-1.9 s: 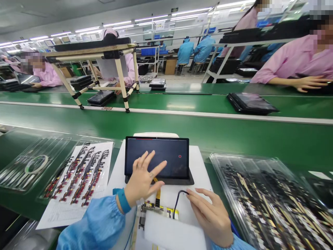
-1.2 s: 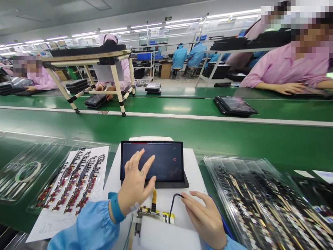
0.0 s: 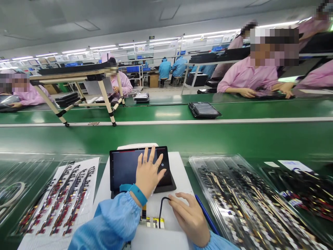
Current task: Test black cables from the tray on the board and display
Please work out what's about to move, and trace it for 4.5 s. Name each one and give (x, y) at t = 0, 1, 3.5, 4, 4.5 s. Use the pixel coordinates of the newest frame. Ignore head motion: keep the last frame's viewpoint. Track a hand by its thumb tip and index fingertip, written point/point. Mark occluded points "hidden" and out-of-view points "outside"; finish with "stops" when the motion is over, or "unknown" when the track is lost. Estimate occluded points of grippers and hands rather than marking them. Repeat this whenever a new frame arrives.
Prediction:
left hand: (163, 167)/(164, 154) (159, 199)/(162, 193) (107, 169)/(112, 164) stops
right hand: (178, 201)/(170, 202) (178, 208)/(170, 206) unknown

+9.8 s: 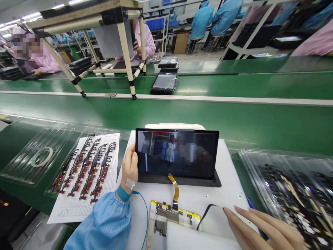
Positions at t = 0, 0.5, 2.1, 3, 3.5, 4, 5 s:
left hand: (135, 151)/(137, 144) (136, 151)/(138, 144) (121, 150)/(136, 143) stops

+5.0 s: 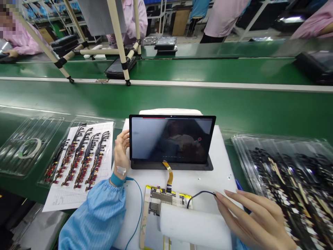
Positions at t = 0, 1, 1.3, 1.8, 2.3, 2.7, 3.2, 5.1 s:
left hand: (115, 137)/(128, 131) (116, 137)/(128, 131) (116, 136)/(128, 131) (154, 162)/(160, 147) (179, 181)/(177, 159) (181, 183)/(179, 157) (187, 182)/(191, 159) (123, 146)/(124, 130)
right hand: (217, 194)/(218, 193) (217, 194)/(216, 194) (217, 194)/(217, 195) (215, 194)/(215, 194) (218, 195)/(219, 197) (220, 192)/(218, 194) (226, 195)/(221, 196) (220, 198)/(215, 197)

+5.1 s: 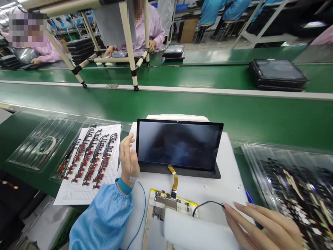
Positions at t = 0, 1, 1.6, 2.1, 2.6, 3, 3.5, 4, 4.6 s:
right hand: (228, 208)/(222, 207) (229, 208)/(229, 205) (230, 209)/(227, 205) (230, 209)/(225, 207) (230, 209)/(224, 205) (228, 207)/(223, 203) (228, 208)/(225, 206) (227, 204)/(224, 203) (226, 206)/(226, 201)

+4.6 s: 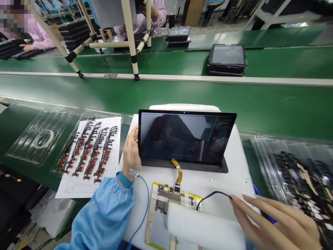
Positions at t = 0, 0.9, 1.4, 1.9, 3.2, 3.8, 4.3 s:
right hand: (232, 200)/(236, 197) (233, 199)/(238, 197) (235, 201)/(234, 197) (233, 197)/(229, 196) (235, 198)/(230, 197) (235, 196)/(249, 198) (233, 196)/(243, 197)

